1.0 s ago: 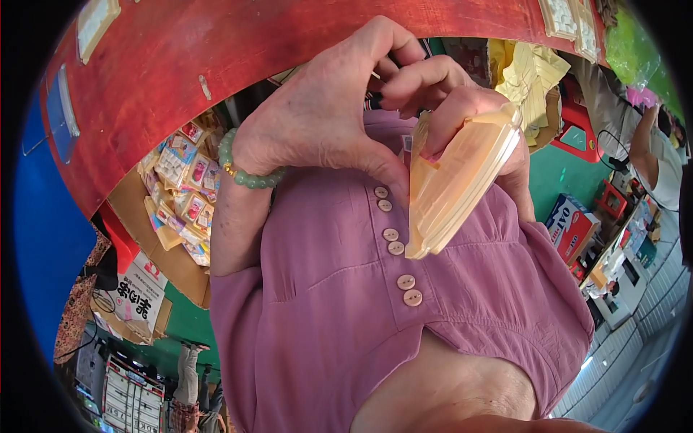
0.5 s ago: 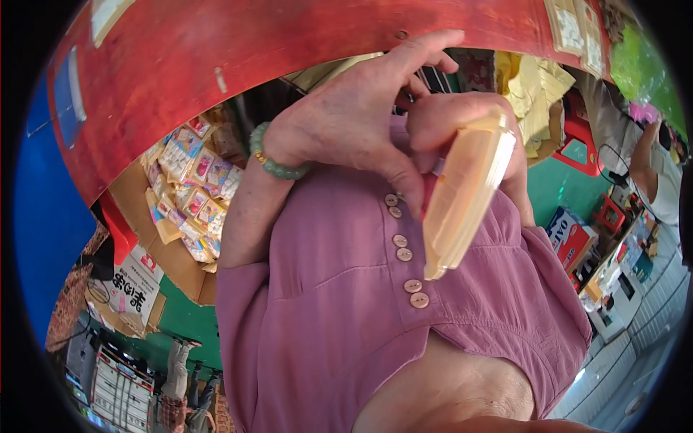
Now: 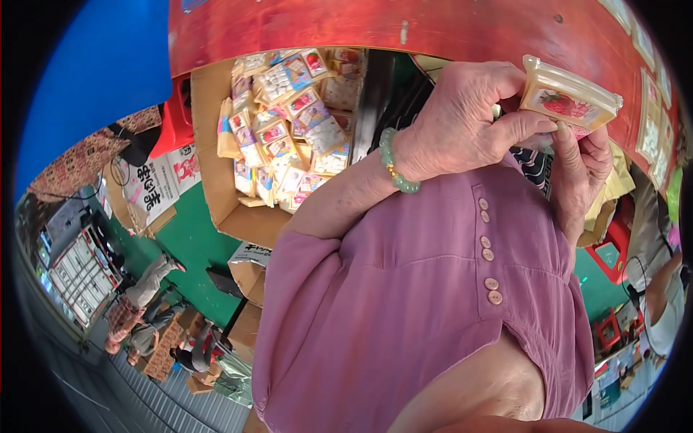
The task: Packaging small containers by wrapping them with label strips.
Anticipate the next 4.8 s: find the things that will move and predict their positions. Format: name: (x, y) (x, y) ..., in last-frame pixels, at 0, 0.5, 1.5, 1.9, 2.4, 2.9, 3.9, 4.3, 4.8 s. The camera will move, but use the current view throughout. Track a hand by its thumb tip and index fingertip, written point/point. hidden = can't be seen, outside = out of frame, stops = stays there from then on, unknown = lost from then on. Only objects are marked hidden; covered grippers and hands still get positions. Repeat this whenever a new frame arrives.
small clear yellow container with strawberry picture: (567, 103) (313, 123) hidden hidden hidden hidden hidden hidden hidden
sheet of colorful label strips with yellow backing: hidden (486, 101) (448, 93) (460, 84) (453, 87) (441, 89) (448, 90) stops
left hand: (546, 135)/(551, 100) (300, 131)/(298, 116) (413, 56)/(411, 48) (446, 84)/(448, 76) (455, 120)/(454, 114) (446, 116)/(443, 114) (431, 87)/(435, 85) (428, 84)/(432, 81) (438, 96)/(437, 96)
right hand: (561, 131)/(573, 98) (531, 142)/(526, 110) (469, 108)/(471, 78) (471, 113)/(475, 105) (469, 132)/(472, 128) (492, 82)/(492, 70) (480, 93)/(486, 98) (492, 100)/(501, 98) (461, 98)/(455, 87)

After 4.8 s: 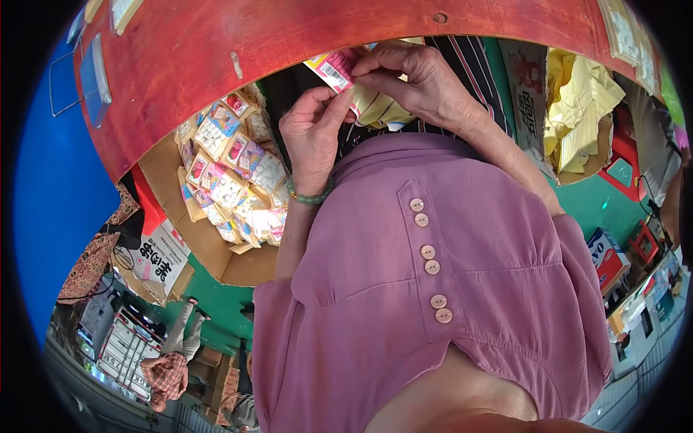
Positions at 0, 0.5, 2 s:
sheet of colorful label strips with yellow backing: (352, 78) (357, 66) (369, 61)
left hand: (344, 92)/(345, 91) (353, 101)/(352, 98) (371, 108)/(370, 102)
right hand: (368, 82)/(358, 74) (370, 99)/(360, 85) (387, 106)/(384, 93)

